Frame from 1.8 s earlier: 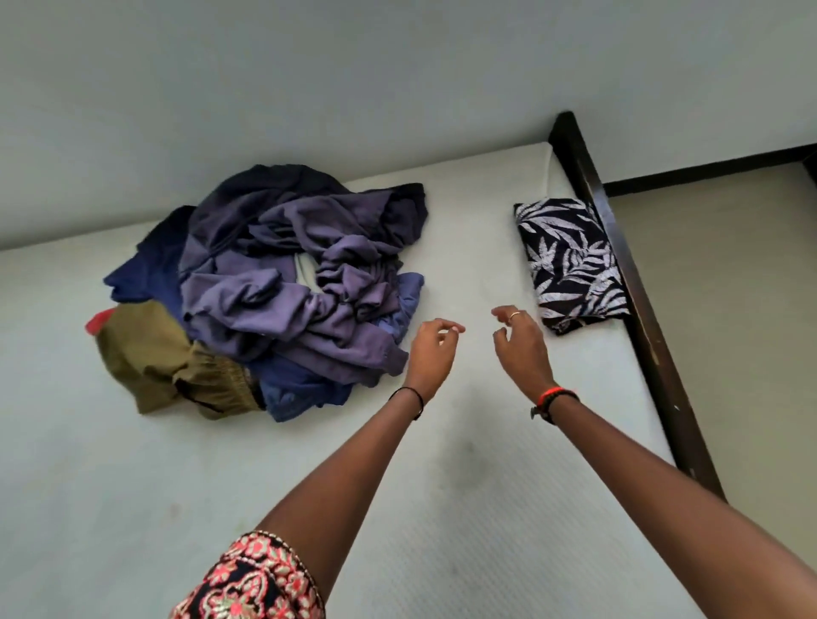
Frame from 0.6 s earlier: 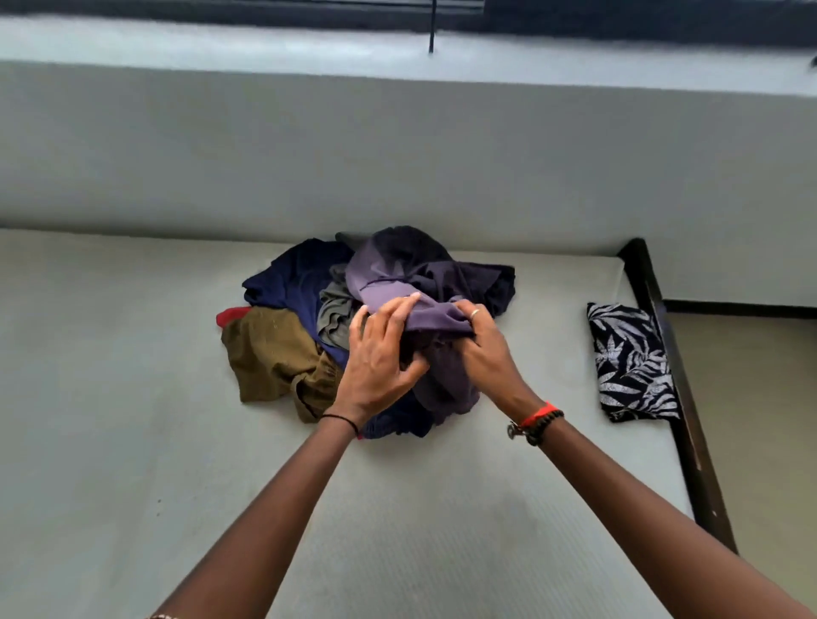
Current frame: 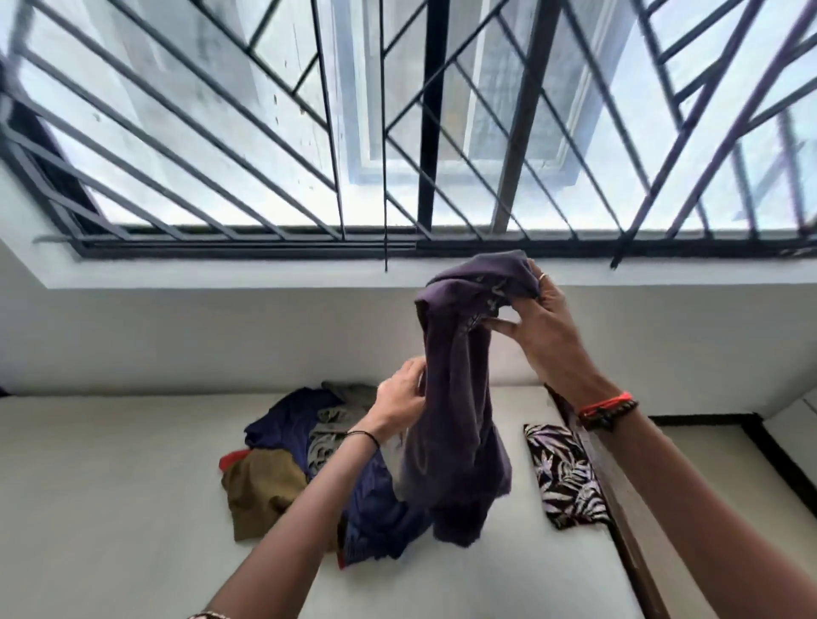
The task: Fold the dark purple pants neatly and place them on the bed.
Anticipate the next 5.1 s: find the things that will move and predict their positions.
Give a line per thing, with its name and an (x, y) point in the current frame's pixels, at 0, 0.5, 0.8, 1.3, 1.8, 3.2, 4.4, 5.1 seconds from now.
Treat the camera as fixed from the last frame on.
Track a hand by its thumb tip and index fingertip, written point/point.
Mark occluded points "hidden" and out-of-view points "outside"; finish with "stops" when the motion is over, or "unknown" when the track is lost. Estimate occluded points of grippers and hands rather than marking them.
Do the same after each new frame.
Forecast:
dark purple pants: (457, 396) (518, 336) (494, 416) (489, 453) (504, 437) (545, 403) (534, 378) (573, 224)
left hand: (441, 388)/(432, 364) (454, 394)/(445, 405) (450, 356)/(454, 368) (462, 314)/(483, 311) (493, 298)/(516, 271) (611, 166)/(597, 177) (599, 67)/(573, 70) outside
right hand: (501, 291)/(495, 264) (696, 59)/(703, 25) (616, 196)/(620, 192) (595, 293)/(541, 342) (591, 320)/(594, 304) (618, 244)/(613, 239) (580, 373)/(583, 374) outside

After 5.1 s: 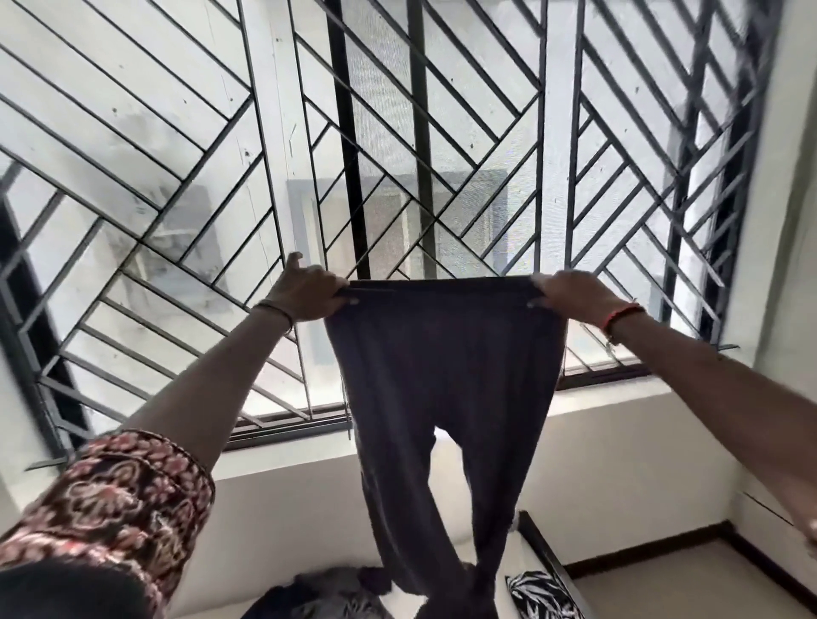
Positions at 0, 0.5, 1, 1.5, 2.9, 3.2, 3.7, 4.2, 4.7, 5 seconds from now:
dark purple pants: (447, 389) (466, 324) (476, 397) (463, 407) (465, 431) (462, 447) (456, 449) (460, 450) (430, 424) (420, 377)
left hand: (357, 296)/(346, 286) (347, 207)/(341, 216) (357, 255)/(378, 240) (360, 280)/(354, 264) (395, 310)/(397, 316) (445, 282)/(441, 288) (451, 291)/(438, 282) (463, 282)/(457, 281) (458, 225)/(451, 223) (438, 174)/(433, 176)
right hand: (530, 300)/(539, 280) (569, 200)/(581, 183) (580, 255)/(584, 236) (565, 270)/(595, 248) (514, 301)/(521, 307) (459, 286)/(474, 307) (455, 286)/(467, 306) (470, 273)/(467, 279) (472, 427)/(472, 414) (461, 499)/(443, 456)

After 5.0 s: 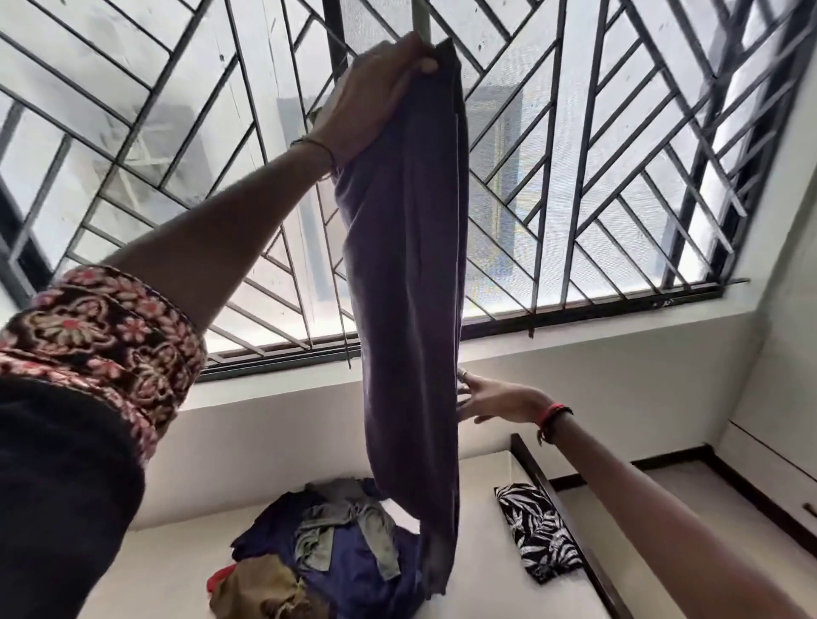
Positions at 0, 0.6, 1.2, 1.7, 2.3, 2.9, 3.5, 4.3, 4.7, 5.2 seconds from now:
dark purple pants: (408, 300) (390, 317) (388, 315) (380, 325) (417, 402) (435, 471) (439, 480) (410, 398) (406, 430) (426, 582)
left hand: (427, 59)/(423, 66) (366, 63)/(362, 71) (369, 65)/(367, 71) (339, 90)/(335, 92) (236, 222)/(246, 234) (470, 380)/(444, 390) (452, 393)/(446, 399) (383, 302)/(381, 309) (355, 350)/(350, 353) (418, 450)/(428, 432)
right hand: (448, 419)/(434, 379) (483, 400)/(488, 367) (431, 435)/(434, 445) (462, 447)/(467, 459) (509, 393)/(503, 402) (456, 370)/(449, 375) (458, 424)/(459, 416) (533, 473)/(526, 467) (517, 449)/(529, 479) (455, 449)/(486, 457)

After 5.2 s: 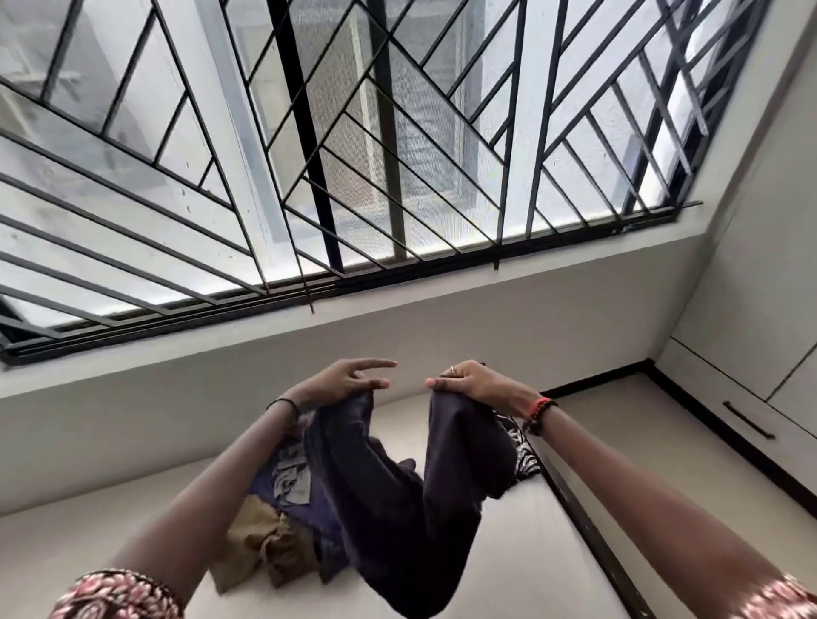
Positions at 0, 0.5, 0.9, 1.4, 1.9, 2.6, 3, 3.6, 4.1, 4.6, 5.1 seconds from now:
dark purple pants: (402, 510) (410, 505) (378, 460) (372, 501) (375, 492) (419, 483) (421, 508) (425, 471) (419, 509) (452, 506) (457, 553)
left hand: (387, 389)/(397, 370) (438, 411)/(437, 414) (396, 382)/(389, 389) (332, 350)/(319, 346) (399, 361)/(395, 348) (403, 433)/(385, 442) (406, 426)/(416, 438) (386, 418)/(404, 423) (394, 424)/(419, 425) (421, 484)/(412, 405) (445, 477)/(436, 459)
right hand: (425, 385)/(456, 391) (433, 409)/(445, 410) (469, 422)/(464, 419) (436, 400)/(436, 363) (384, 419)/(381, 395) (413, 416)/(398, 403) (426, 425)/(428, 379) (425, 415)/(407, 405) (439, 451)/(410, 415) (448, 450)/(432, 427) (491, 508)/(470, 468)

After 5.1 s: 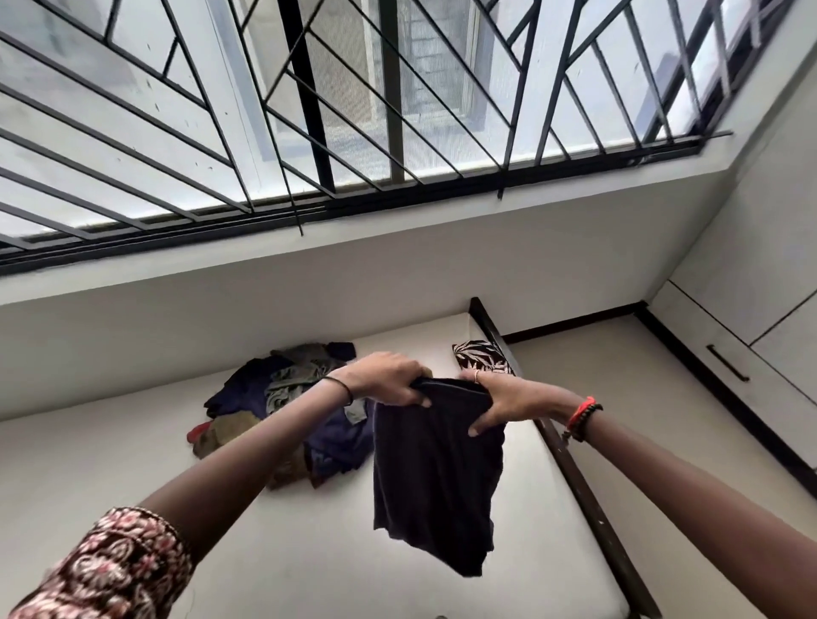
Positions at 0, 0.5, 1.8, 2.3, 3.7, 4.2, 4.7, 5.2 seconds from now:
dark purple pants: (437, 470) (430, 393) (434, 484) (430, 487) (434, 472) (433, 479) (435, 476) (431, 463)
left hand: (431, 402)/(423, 385) (411, 350)/(413, 340) (414, 618)/(424, 587) (415, 568)/(422, 561) (390, 535)/(417, 503) (398, 521)/(412, 497) (393, 486)/(398, 488) (416, 454)/(413, 440)
right hand: (473, 432)/(456, 395) (473, 360)/(442, 342) outside/(454, 586) (468, 577)/(458, 565) (476, 529)/(460, 502) (484, 534)/(456, 499) (478, 476)/(471, 475) (448, 448)/(447, 434)

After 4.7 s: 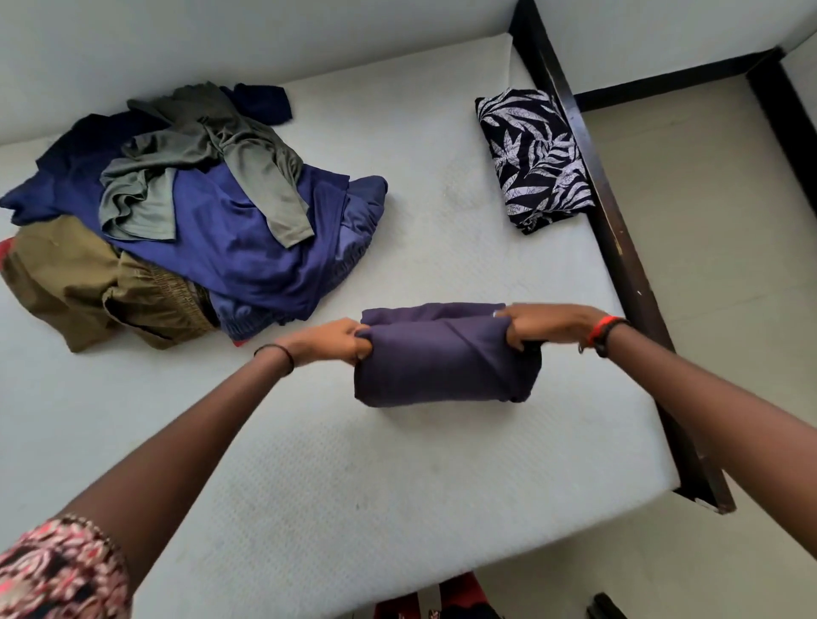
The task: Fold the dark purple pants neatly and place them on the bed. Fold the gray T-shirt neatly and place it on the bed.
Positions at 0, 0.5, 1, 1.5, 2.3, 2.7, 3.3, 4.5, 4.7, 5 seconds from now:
dark purple pants: (447, 357) (437, 327) (446, 330) (443, 337) (436, 328) (438, 328) (593, 298) stops
left hand: (365, 352)/(373, 358) (406, 302)/(401, 274) (424, 308)/(409, 286) (419, 317)/(400, 292) (387, 312)/(377, 334) (386, 309)/(380, 320) (587, 227)/(563, 235) (334, 281)/(343, 280) (271, 260)/(283, 252) (261, 249)/(268, 226)
right hand: (523, 348)/(508, 343) (465, 293)/(464, 264) (498, 274)/(496, 266) (426, 265)/(453, 290) (484, 312)/(498, 330) (487, 329)/(478, 337) (613, 341)/(595, 339) (415, 279)/(411, 275) (335, 247)/(331, 248) (267, 234)/(291, 225)

